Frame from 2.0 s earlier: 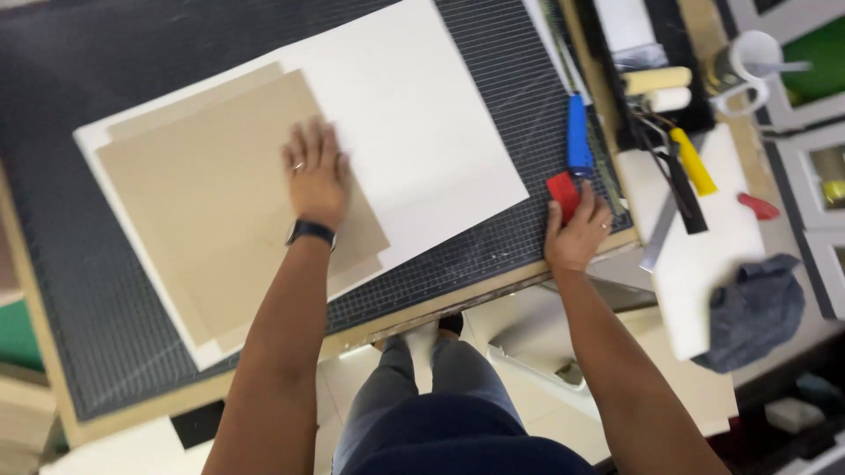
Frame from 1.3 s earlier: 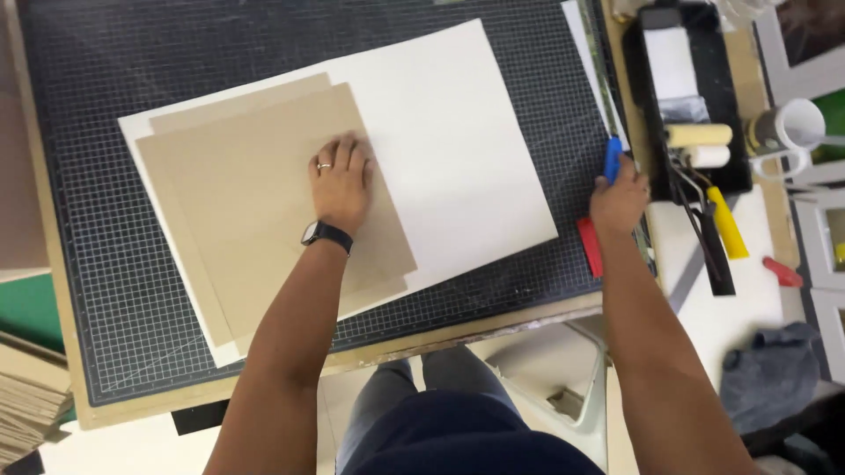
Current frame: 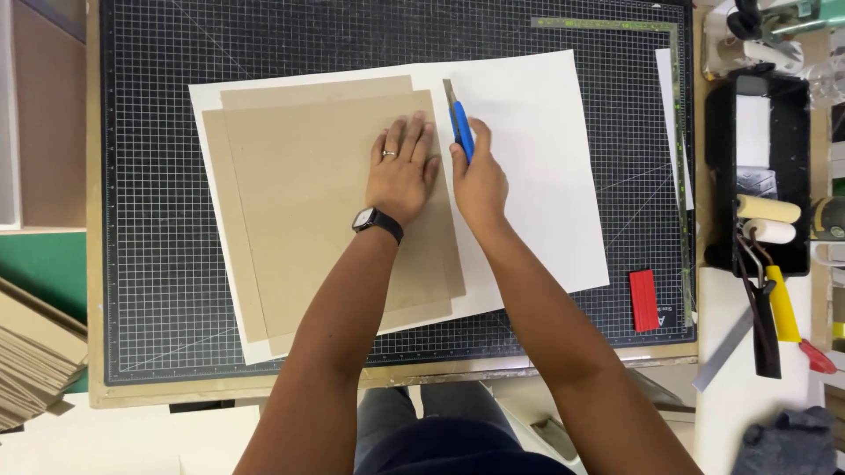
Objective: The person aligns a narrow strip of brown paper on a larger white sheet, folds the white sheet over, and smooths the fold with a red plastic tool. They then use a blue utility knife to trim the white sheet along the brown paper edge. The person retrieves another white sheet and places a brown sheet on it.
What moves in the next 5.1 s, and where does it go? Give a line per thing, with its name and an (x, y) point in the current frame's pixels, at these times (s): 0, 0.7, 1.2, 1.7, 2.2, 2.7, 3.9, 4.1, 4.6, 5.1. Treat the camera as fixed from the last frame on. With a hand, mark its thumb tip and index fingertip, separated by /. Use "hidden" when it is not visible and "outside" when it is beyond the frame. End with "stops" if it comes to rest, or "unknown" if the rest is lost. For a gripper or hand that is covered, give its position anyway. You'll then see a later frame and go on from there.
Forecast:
blue utility knife: (461, 128) (445, 126) (443, 137) (454, 188) (469, 265) (469, 268) (488, 369) (522, 365) (428, 116) (437, 90)
brown sheet with white backing: (330, 211) (330, 211) (330, 211) (330, 211) (330, 211) (330, 211) (330, 211) (330, 211) (337, 208) (324, 179)
white paper sheet: (526, 178) (526, 178) (526, 178) (526, 178) (526, 178) (526, 178) (526, 178) (526, 178) (520, 189) (509, 224)
left hand: (438, 160)/(430, 127) (437, 160)/(428, 130) (437, 159)/(428, 128) (436, 156)/(429, 126) (437, 155)/(429, 125) (453, 267)/(444, 228) (453, 263)/(444, 228) (454, 258)/(449, 226) (469, 332)/(456, 287) (410, 325)/(403, 276)
right hand: (456, 144)/(470, 128) (445, 149)/(450, 114) (446, 159)/(449, 123) (455, 212)/(461, 178) (467, 292)/(476, 257) (467, 293)/(474, 256) (488, 398)/(496, 358) (513, 383)/(529, 339) (435, 143)/(444, 113) (441, 115)/(456, 96)

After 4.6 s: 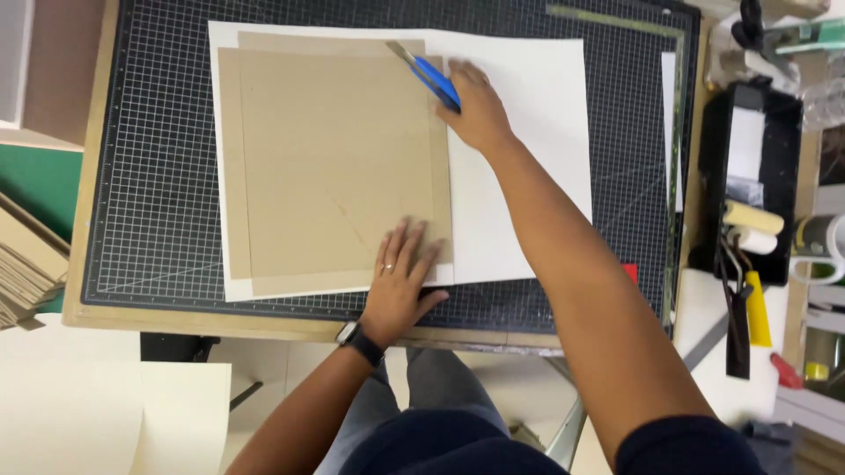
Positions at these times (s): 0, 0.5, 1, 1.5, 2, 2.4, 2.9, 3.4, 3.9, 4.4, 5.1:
blue utility knife: (434, 80) (443, 51) (474, 186) (479, 160) (448, 230) (434, 257) (448, 243) (470, 245) (517, 260) (640, 259) (687, 283)
brown sheet with white backing: (335, 161) (326, 132) (372, 88) (364, 83) (345, 102) (364, 115) stops
white paper sheet: (515, 165) (501, 200) (396, 260) (411, 255) (295, 269) (282, 262) (282, 262) (282, 262) (282, 262) (282, 262) (278, 268)
left hand: (450, 292)/(443, 244) (393, 280)/(392, 228) (259, 212)/(259, 187) (364, 230)/(344, 193) (321, 196)/(280, 165) (355, 189)/(304, 159) (373, 192)/(306, 160) (373, 193)/(307, 161) (374, 194)/(308, 161) (310, 242)/(255, 230) (258, 338)/(232, 345)
right hand: (438, 110)/(450, 82) (447, 85)/(463, 68) (474, 204)/(494, 191) (471, 161)/(492, 147) (446, 233)/(462, 217) (462, 253)/(441, 219) (472, 244)/(448, 218) (481, 248)/(452, 220) (528, 265)/(501, 233) (629, 259)/(635, 218) (620, 258)/(641, 226)

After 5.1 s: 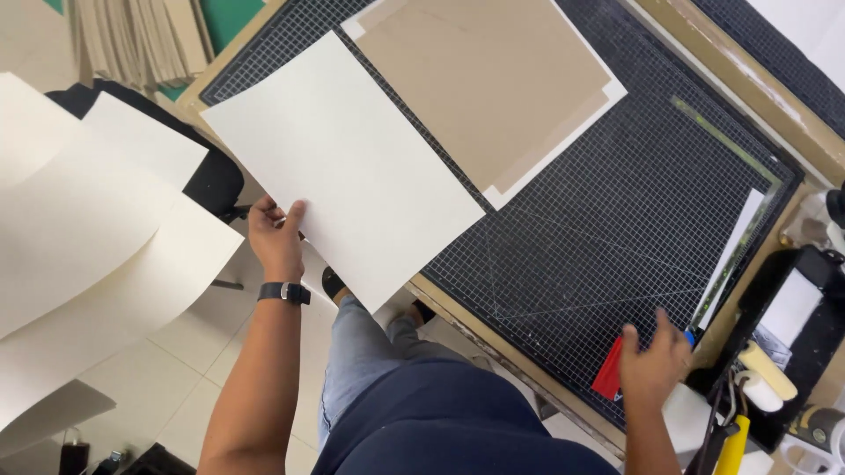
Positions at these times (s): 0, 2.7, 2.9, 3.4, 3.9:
blue utility knife: (684, 340) (541, 267) hidden hidden hidden
white paper sheet: (343, 165) (247, 75) (246, 80) (25, 121) (80, 198)
left hand: (298, 201)/(273, 196) (218, 142)/(182, 111) (233, 169)/(222, 156) (64, 235)/(58, 239) (117, 260)/(104, 266)

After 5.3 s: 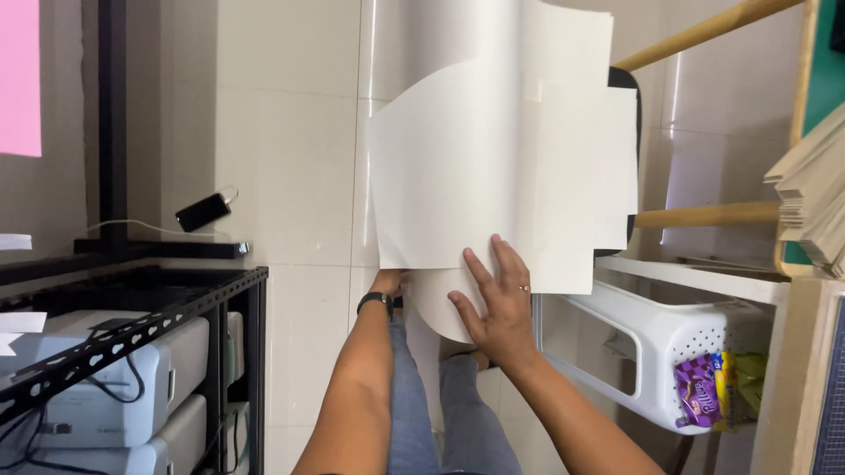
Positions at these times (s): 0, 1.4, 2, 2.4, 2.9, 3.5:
large white paper sheet: (442, 290) (345, 235) (236, 284) (232, 277) (174, 320) (207, 310)
curled white paper sheet: (449, 158) (435, 159) (424, 151) (432, 153) (432, 146) (432, 156)
left hand: (408, 281)/(403, 267) (279, 282)/(270, 262) (271, 286)/(255, 266) (263, 281)/(251, 266) (279, 293)/(263, 268) (296, 295)/(283, 265)
right hand: (453, 291)/(464, 252) (445, 267)/(483, 205) (443, 258)/(478, 203) (448, 255)/(483, 205) (451, 253)/(483, 205) (464, 250)/(493, 205)

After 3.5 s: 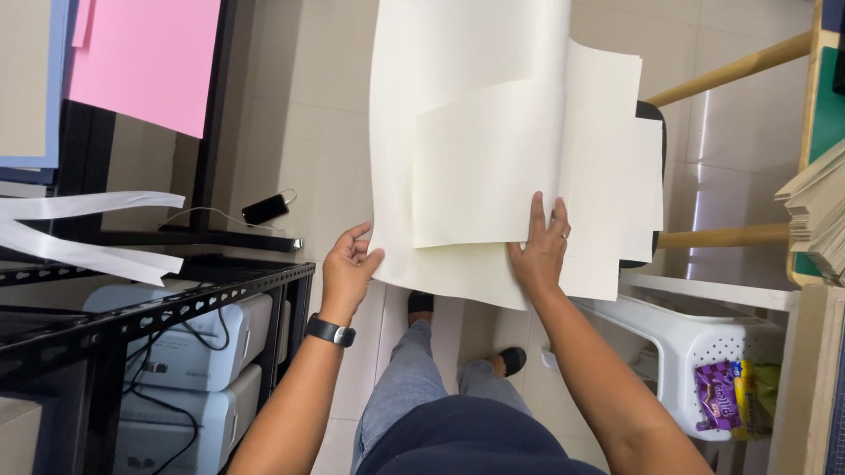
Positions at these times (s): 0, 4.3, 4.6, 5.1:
large white paper sheet: (400, 198) outside outside (737, 411)
curled white paper sheet: (488, 158) (623, 234) stops
right hand: (511, 234)/(539, 197) outside outside outside

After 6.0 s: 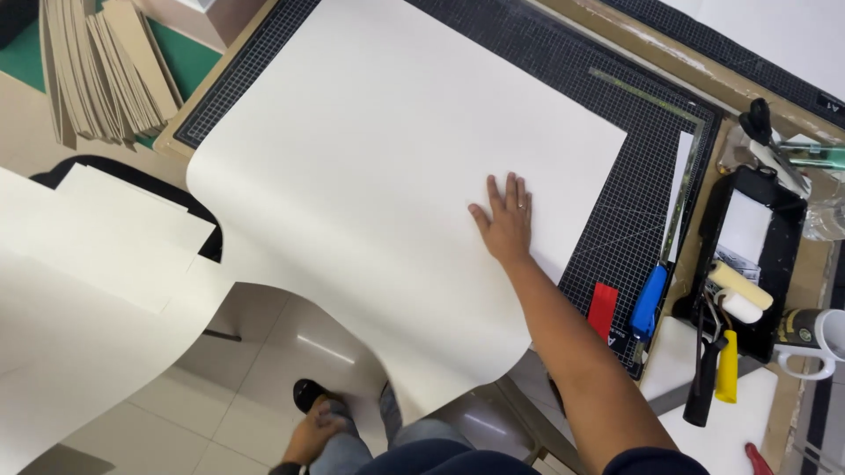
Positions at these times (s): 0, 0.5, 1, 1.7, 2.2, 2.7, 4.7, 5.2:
large white paper sheet: (389, 211) (410, 182) (427, 193) (437, 195) (436, 187) stops
left hand: (348, 421)/(327, 394) (334, 255)/(330, 232) (358, 198)/(345, 160) (361, 183)/(350, 149) (370, 172)/(356, 140) (371, 171)/(356, 137) unknown
right hand: (472, 207)/(490, 176) (483, 211)/(498, 183) (484, 210)/(499, 182) (432, 211)/(450, 182) (442, 199)/(458, 169) (443, 198)/(459, 169) outside outside

